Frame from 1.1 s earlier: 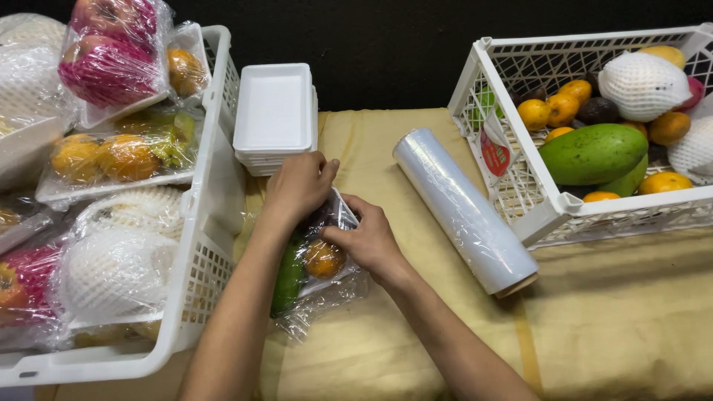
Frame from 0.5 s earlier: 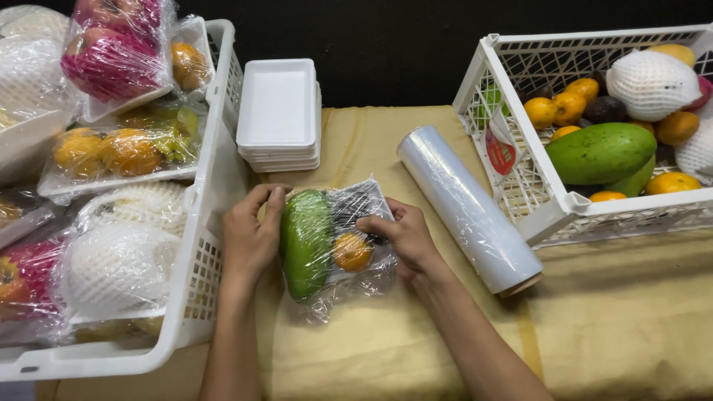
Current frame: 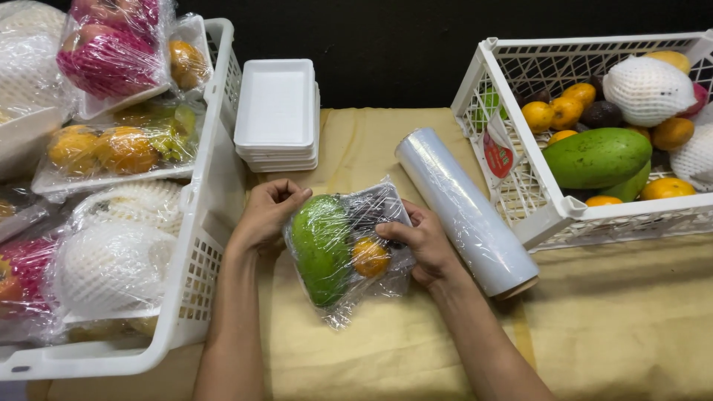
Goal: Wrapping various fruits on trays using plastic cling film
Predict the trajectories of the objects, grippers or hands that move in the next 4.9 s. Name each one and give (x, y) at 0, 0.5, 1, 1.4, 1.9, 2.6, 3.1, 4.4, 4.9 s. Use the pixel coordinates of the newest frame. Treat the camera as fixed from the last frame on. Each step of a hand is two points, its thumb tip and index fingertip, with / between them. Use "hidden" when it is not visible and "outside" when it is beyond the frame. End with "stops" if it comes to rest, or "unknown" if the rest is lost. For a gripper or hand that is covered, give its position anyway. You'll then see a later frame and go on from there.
cling-wrapped tray with green mango, orange and dark fruit: (346, 245) (349, 246) (355, 211) (330, 211) (349, 267) (358, 254) (358, 252) (365, 262) (364, 264)
left hand: (310, 192)/(307, 197) (311, 208)/(313, 189) (329, 280)/(323, 225) (334, 230)/(302, 212) (341, 281)/(345, 238) (345, 229)/(332, 223) (329, 205)/(322, 214) (313, 221)/(329, 228) (315, 223)/(331, 229)
right hand: (372, 230)/(375, 210) (376, 231)/(383, 181) (395, 214)/(415, 189) (400, 218)/(385, 202) (359, 192)/(365, 168) (373, 183)/(374, 190) (380, 172)/(377, 176) (396, 185)/(368, 190) (393, 214)/(383, 211)

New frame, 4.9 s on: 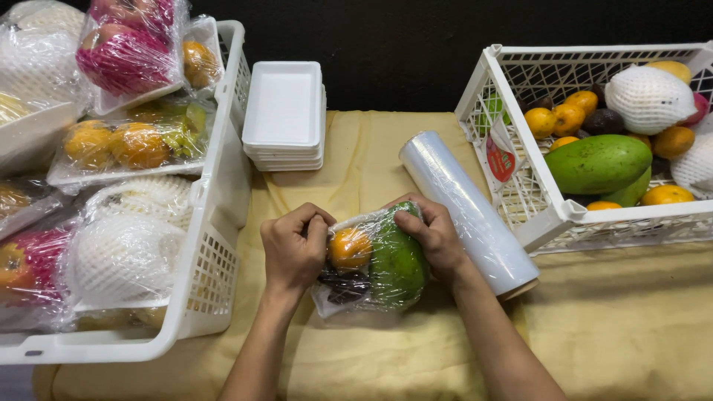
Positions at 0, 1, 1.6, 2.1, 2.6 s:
cling-wrapped tray with green mango, orange and dark fruit: (367, 262) (148, 189) (84, 150) stops
empty white foam tray: (283, 105) (283, 105) (283, 105) (282, 102) (294, 80)
left hand: (320, 220)/(335, 226) (124, 253)/(112, 215) unknown
right hand: (396, 213)/(386, 210) (264, 182)/(250, 193) (102, 205)/(175, 217) (302, 126)/(327, 145) (329, 111)/(348, 127)

